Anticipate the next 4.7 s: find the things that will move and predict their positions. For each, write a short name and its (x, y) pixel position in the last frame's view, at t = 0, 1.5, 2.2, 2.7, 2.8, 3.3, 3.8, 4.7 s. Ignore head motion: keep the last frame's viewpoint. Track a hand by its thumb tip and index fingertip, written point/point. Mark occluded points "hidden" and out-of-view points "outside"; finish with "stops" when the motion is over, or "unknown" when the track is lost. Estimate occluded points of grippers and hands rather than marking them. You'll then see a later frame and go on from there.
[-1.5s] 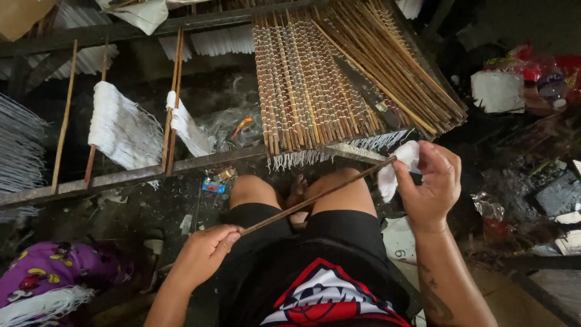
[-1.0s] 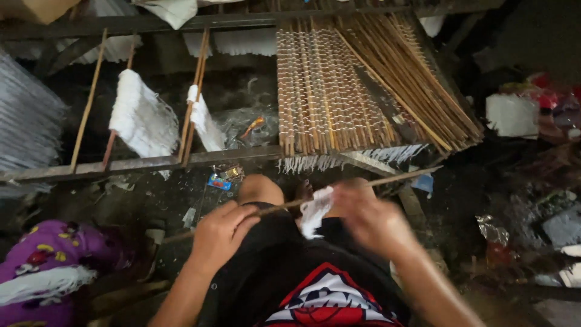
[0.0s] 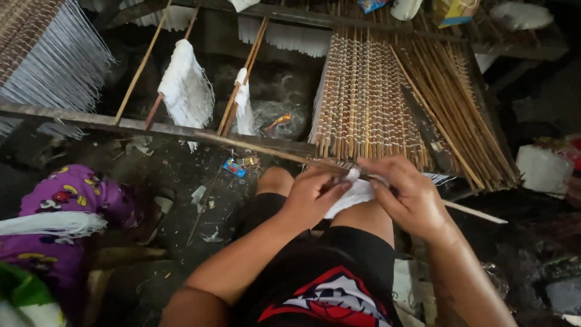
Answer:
long wooden stick: (350, 174) (331, 192) (329, 190) (334, 190) (334, 190) (330, 188) (334, 188) (322, 193)
bundle of white strings: (352, 192) (338, 230) (335, 226) (338, 231) (338, 234) (339, 230) (335, 229) (329, 227)
left hand: (352, 182)/(348, 176) (321, 205)/(330, 201) (340, 215)/(344, 200) (336, 210)/(338, 206) (338, 213)/(344, 205) (334, 208)/(341, 202) (332, 214)/(335, 201) (311, 195)/(318, 201)
right hand: (369, 180)/(359, 167) (373, 206)/(351, 193) (359, 206)/(339, 184) (353, 199)/(353, 190) (351, 199)/(350, 190) (349, 211)/(344, 198) (348, 209)/(344, 197) (339, 208)/(342, 207)

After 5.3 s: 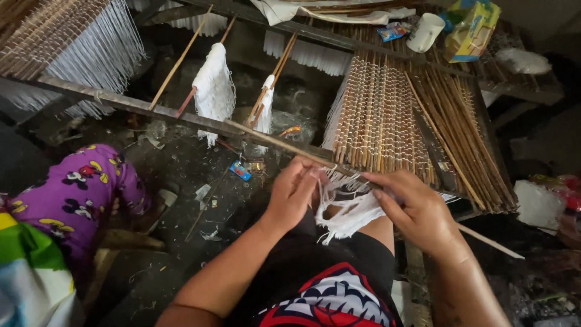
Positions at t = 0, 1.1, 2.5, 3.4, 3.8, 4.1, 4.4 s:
long wooden stick: (368, 178) (351, 177) (402, 142) (369, 169) (360, 160) (358, 161) (355, 165)
bundle of white strings: (354, 210) (338, 213) (399, 193) (364, 199) (360, 198) (364, 200) (363, 203)
left hand: (316, 173)/(326, 172) (304, 165)/(299, 171) (268, 176)/(269, 186) (331, 152)/(342, 152) (351, 177)/(352, 170) (349, 179)/(355, 174) (330, 163)/(338, 159)
right hand: (375, 194)/(364, 174) (366, 199)/(354, 178) (425, 153)/(423, 134) (389, 179)/(381, 164) (394, 178)/(386, 165) (397, 180)/(377, 156) (394, 183)/(369, 164)

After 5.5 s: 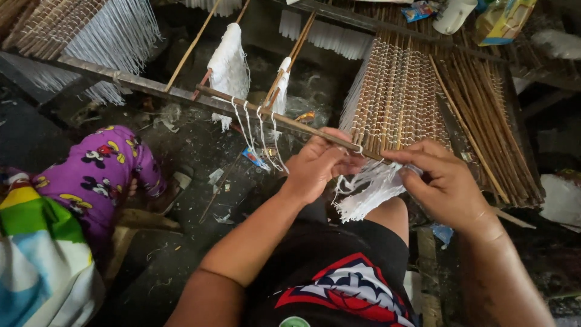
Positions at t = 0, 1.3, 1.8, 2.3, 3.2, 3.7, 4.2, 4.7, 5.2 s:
long wooden stick: (368, 153) (366, 155) (359, 152) (360, 151) (355, 149) (363, 152) (389, 150) (404, 131) (400, 148)
bundle of white strings: (374, 191) (374, 191) (370, 196) (375, 195) (367, 194) (369, 194) (380, 189) (401, 177) (394, 193)
left hand: (345, 148)/(349, 143) (358, 168)/(332, 175) (367, 174)/(369, 176) (340, 153)/(353, 146) (327, 145)/(323, 151) (291, 129)/(288, 137) (301, 141)/(299, 150) (293, 177)/(292, 180) (353, 157)/(350, 117)
right hand: (404, 173)/(385, 153) (394, 172)/(383, 147) (392, 175)/(372, 145) (394, 173)/(388, 146) (388, 172)/(371, 152) (395, 175)/(387, 156) (409, 167)/(406, 152) (429, 149)/(425, 131) (417, 162)/(409, 144)

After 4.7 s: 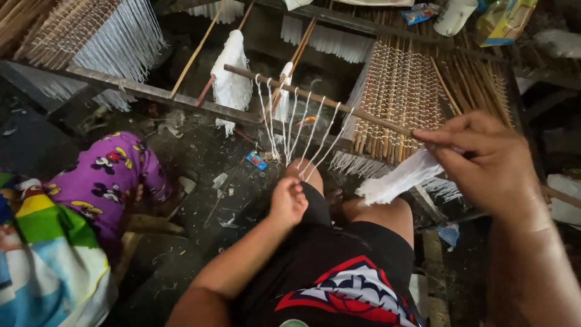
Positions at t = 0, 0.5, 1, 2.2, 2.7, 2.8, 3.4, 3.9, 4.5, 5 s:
long wooden stick: (404, 132) (401, 148) (384, 150) (360, 148) (358, 147) (358, 148) (355, 146) (340, 149) (333, 149) (331, 140)
bundle of white strings: (402, 177) (396, 193) (382, 188) (380, 191) (380, 195) (380, 195) (381, 192) (377, 203) (376, 197) (381, 194)
left hand: (296, 180)/(295, 182) (354, 158)/(350, 119) (373, 170)/(380, 156) (367, 168)/(369, 168) (365, 164)/(355, 158) (370, 174)/(361, 167) (361, 170)/(365, 168) (376, 177)/(377, 179) (387, 186)/(374, 192) (377, 182)/(383, 178)
right hand: (429, 149)/(425, 132) (418, 162)/(410, 144) (404, 164)/(393, 144) (408, 174)/(391, 158) (411, 175)/(393, 167) (412, 174)/(398, 167) (409, 174)/(391, 150) (386, 180)/(389, 172) (394, 182)/(381, 153) (394, 179)/(385, 152)

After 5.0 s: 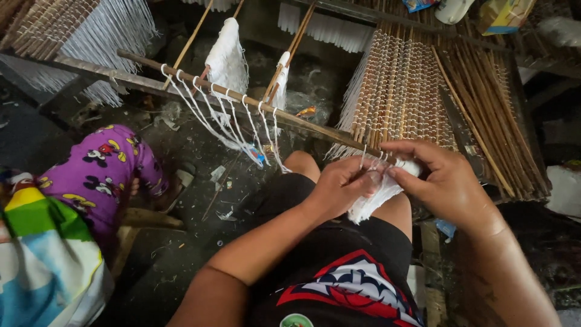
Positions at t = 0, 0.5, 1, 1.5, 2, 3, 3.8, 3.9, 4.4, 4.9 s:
long wooden stick: (329, 134) (331, 137) (330, 131) (326, 135) (333, 139) (337, 134) (330, 133) (330, 132) (339, 134) (371, 141)
left hand: (376, 177)/(381, 172) (370, 169)/(367, 169) (369, 171)/(375, 173) (375, 174)/(379, 172) (364, 167)/(373, 173) (343, 151)/(345, 153) (332, 139)/(329, 149) (326, 140)/(325, 152) (293, 129)/(287, 133) (305, 140)/(302, 143)
right hand: (392, 173)/(383, 145) (393, 176)/(381, 145) (393, 173)/(382, 149) (392, 172)/(392, 163) (395, 161)/(396, 163) (402, 162)/(395, 151) (397, 163)/(383, 145) (396, 162)/(381, 145) (396, 164)/(390, 148) (410, 159)/(402, 141)

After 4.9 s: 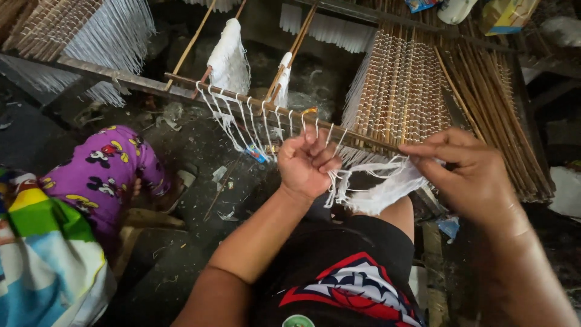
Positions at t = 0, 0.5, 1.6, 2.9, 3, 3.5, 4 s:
long wooden stick: (377, 143) (403, 111) (352, 132) (349, 133) (350, 132) (349, 131) (334, 121)
bundle of white strings: (389, 186) (409, 158) (389, 191) (394, 188) (395, 189) (391, 188) (387, 186)
left hand: (310, 142)/(307, 144) (299, 165)/(297, 176) (394, 164)/(394, 161) (373, 161)/(379, 156) (369, 159)/(378, 152) (347, 142)/(354, 144) (351, 141)/(352, 151)
right hand: (416, 162)/(408, 143) (444, 125)/(435, 106) (419, 162)/(410, 144) (416, 162)/(404, 140) (420, 164)/(404, 143) stops

